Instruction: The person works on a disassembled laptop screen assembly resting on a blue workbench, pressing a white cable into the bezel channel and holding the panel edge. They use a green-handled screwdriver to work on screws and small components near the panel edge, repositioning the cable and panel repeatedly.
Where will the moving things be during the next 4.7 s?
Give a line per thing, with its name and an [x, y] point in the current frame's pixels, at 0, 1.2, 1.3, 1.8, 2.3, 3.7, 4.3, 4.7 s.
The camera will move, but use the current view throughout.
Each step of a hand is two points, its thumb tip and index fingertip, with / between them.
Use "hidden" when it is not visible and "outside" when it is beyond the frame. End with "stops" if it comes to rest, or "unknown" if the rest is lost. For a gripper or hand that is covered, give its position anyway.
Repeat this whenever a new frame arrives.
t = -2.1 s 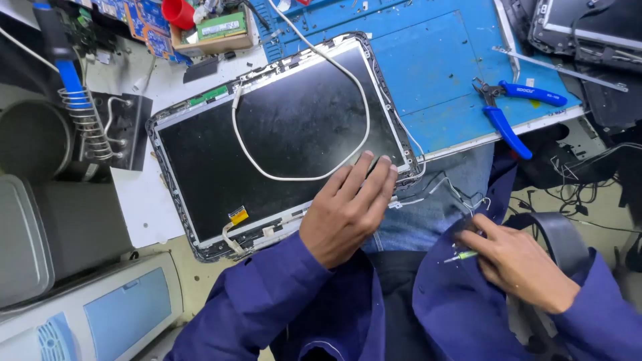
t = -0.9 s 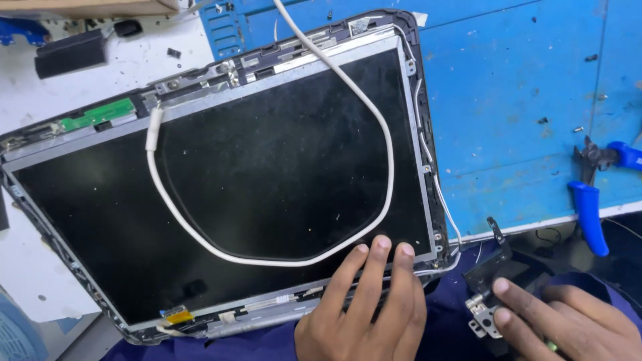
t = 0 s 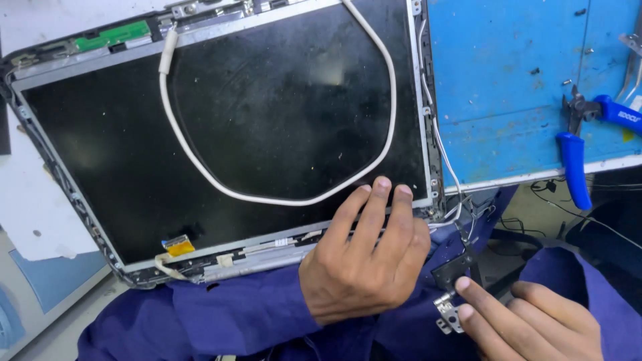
green-handled screwdriver: hidden outside [447, 353] [439, 353] [427, 334] [443, 310] [431, 302] [434, 298]
metal laptop hinge bracket: [451, 289] [428, 288] [426, 269] [421, 268] [412, 268] [416, 257] [418, 255] [413, 250]
laptop screen assembly: [229, 130] [237, 161] [236, 164] [237, 164] [234, 169] [239, 158] [243, 140] [244, 137]
left hand: [426, 222]/[415, 224] [410, 226]/[404, 235] [417, 229]/[406, 232] [408, 224]/[408, 225] [406, 229]/[406, 225] [399, 244]/[411, 217] [424, 235]/[393, 228] [404, 231]/[394, 221]
right hand: [468, 314]/[468, 311] [449, 321]/[438, 299] [443, 302]/[435, 281] [434, 294]/[427, 280] [425, 281]/[422, 266] [433, 256]/[431, 245] [435, 256]/[424, 238] [428, 257]/[425, 241]

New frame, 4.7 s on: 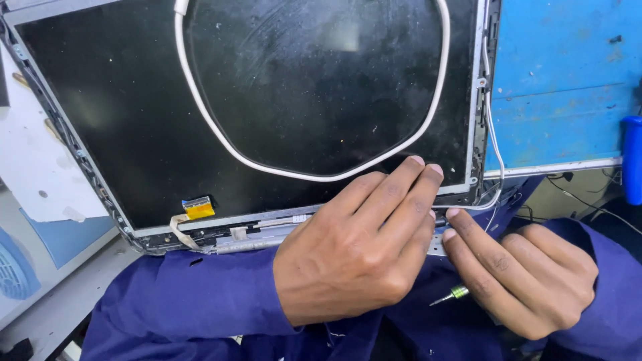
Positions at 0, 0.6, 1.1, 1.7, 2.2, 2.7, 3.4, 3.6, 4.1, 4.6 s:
green-handled screwdriver: [458, 292] [489, 252] [493, 244] [510, 242] [517, 242] [511, 238] [514, 236] [512, 236] stops
metal laptop hinge bracket: [438, 239] [463, 247] [459, 241] [460, 226] [464, 224] [460, 223] [455, 225] stops
laptop screen assembly: [263, 100] [268, 112] [268, 108] [278, 92] [282, 89] [286, 91] [278, 92] stops
thin white and black antenna wires: [480, 207] [464, 204] [466, 204] [470, 203] [474, 201] [471, 204] [474, 203] [472, 203] [474, 206] [479, 207]
left hand: [438, 220]/[425, 207] [439, 222]/[437, 227] [441, 219]/[434, 223] [452, 205]/[449, 200] [451, 201]/[456, 197] [448, 197]/[451, 196] stops
right hand: [456, 249]/[453, 231] [485, 228]/[480, 190] [484, 208]/[481, 183] [470, 211]/[483, 186] [472, 206]/[481, 180] [490, 222]/[484, 181] [479, 207]/[483, 181] [473, 207]/[482, 181] [490, 219]/[482, 182] [479, 216]/[488, 172]

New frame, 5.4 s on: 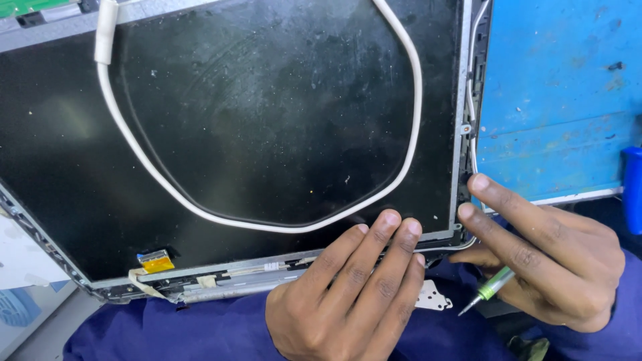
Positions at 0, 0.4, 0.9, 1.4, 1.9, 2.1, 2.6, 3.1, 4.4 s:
metal laptop hinge bracket: [431, 291] [424, 291] [422, 294] [423, 293] [421, 294] [420, 295] [414, 295] [409, 297] [408, 291]
left hand: [427, 262]/[425, 257] [422, 258]/[420, 254] [424, 261]/[418, 256] [424, 262]/[420, 259] [411, 261]/[418, 247] [409, 261]/[416, 247] [404, 277]/[406, 258] [400, 275]/[395, 265] [400, 275]/[399, 257]
right hand: [474, 255]/[466, 216] [473, 259]/[468, 217] [474, 256]/[467, 217] [478, 252]/[471, 216] [462, 263]/[471, 215] [461, 263]/[474, 216] [467, 263]/[469, 216] [464, 258]/[465, 214] [477, 249]/[466, 218]

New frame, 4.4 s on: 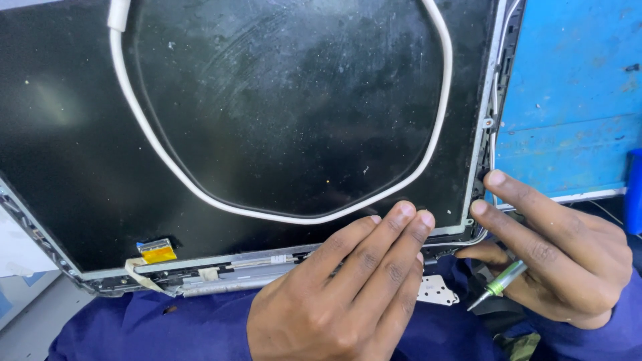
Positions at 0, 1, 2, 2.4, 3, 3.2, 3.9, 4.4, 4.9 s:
green-handled screwdriver: [504, 280] [506, 279] [506, 282] [505, 282] [505, 280] [504, 281] [505, 278] [504, 277] [464, 356]
laptop screen assembly: [245, 121] [244, 123] [248, 126] [250, 126] [252, 127] [251, 128] [252, 126] [253, 128] [235, 172]
thin white and black antenna wires: [469, 243] [471, 244] [471, 245] [472, 246] [472, 246] [472, 246] [473, 243] [471, 242] [472, 263]
left hand: [427, 267]/[424, 250] [429, 262]/[419, 249] [432, 264]/[426, 247] [431, 264]/[426, 250] [430, 262]/[426, 250] [428, 258]/[424, 253] [431, 264]/[424, 246] [431, 274]/[419, 252] [420, 303]/[414, 283]
right hand: [488, 245]/[481, 214] [487, 251]/[485, 220] [485, 245]/[482, 223] [481, 250]/[484, 216] [473, 247]/[485, 213] [475, 249]/[484, 212] [480, 251]/[483, 211] [475, 250]/[480, 217] [425, 314]/[435, 290]

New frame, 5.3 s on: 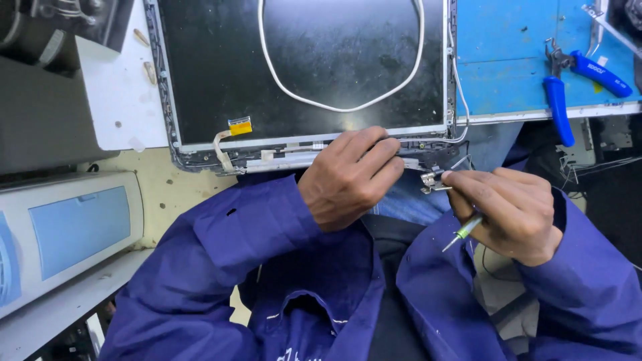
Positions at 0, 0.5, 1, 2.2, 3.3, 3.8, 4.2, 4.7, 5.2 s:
green-handled screwdriver: [466, 228] [468, 255] [513, 257] [463, 255] [450, 249] [445, 243] [442, 238] [450, 232] [436, 224]
metal laptop hinge bracket: [434, 174] [449, 189] [488, 189] [437, 191] [430, 185] [421, 183] [423, 179] [427, 176] [435, 161]
laptop screen assembly: [303, 56] [308, 53] [306, 53] [326, 45] [327, 50] [317, 48] [315, 51] [306, 50] [297, 50]
thin white and black antenna wires: [453, 141] [453, 141] [453, 141] [433, 240] [393, 231] [387, 234] [376, 236] [366, 236] [361, 239]
left hand: [395, 159]/[390, 166] [397, 153]/[395, 159] [399, 169]/[409, 164] [423, 199]/[421, 195] [412, 177]/[430, 168] [412, 179]/[433, 166] [409, 181]/[416, 178] [402, 176]/[404, 183] [402, 178]/[407, 182]
right hand: [451, 187]/[447, 178] [461, 217]/[453, 197] [491, 216]/[499, 198] [465, 223]/[444, 199] [448, 212]/[438, 194] [449, 202]/[432, 188] [448, 195]/[431, 184] [449, 208]/[441, 182] [447, 195]/[437, 174]

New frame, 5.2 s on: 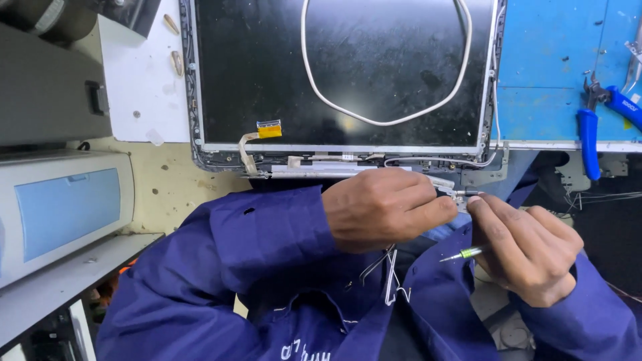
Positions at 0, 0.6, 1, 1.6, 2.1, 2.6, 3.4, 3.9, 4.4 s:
green-handled screwdriver: [468, 253] [475, 249] [482, 246] [481, 243] [450, 248] [459, 238] [470, 246] [465, 257] [470, 253]
metal laptop hinge bracket: [471, 189] [471, 185] [466, 183] [460, 184] [456, 187] [456, 177] [450, 186] [468, 192] [469, 193]
laptop screen assembly: [343, 62] [340, 63] [338, 64] [333, 66] [337, 64] [337, 68] [342, 69] [360, 55] [362, 52]
thin white and black antenna wires: [391, 263] [391, 261] [389, 265] [386, 267] [389, 268] [431, 246] [438, 237] [436, 248] [438, 241]
left hand: [442, 205]/[446, 210] [445, 204]/[441, 210] [444, 206]/[440, 211] [439, 204]/[442, 210] [442, 204]/[441, 213] [431, 177]/[417, 199] [427, 176]/[417, 194] [456, 165]/[451, 175] [457, 143]/[460, 162]
right hand: [485, 225]/[471, 201] [484, 240]/[475, 196] [482, 240]/[475, 191] [474, 200]/[469, 194] [455, 251]/[458, 203] [466, 216]/[459, 196] [459, 207]/[459, 200] [463, 212]/[459, 213] [471, 222]/[462, 212]

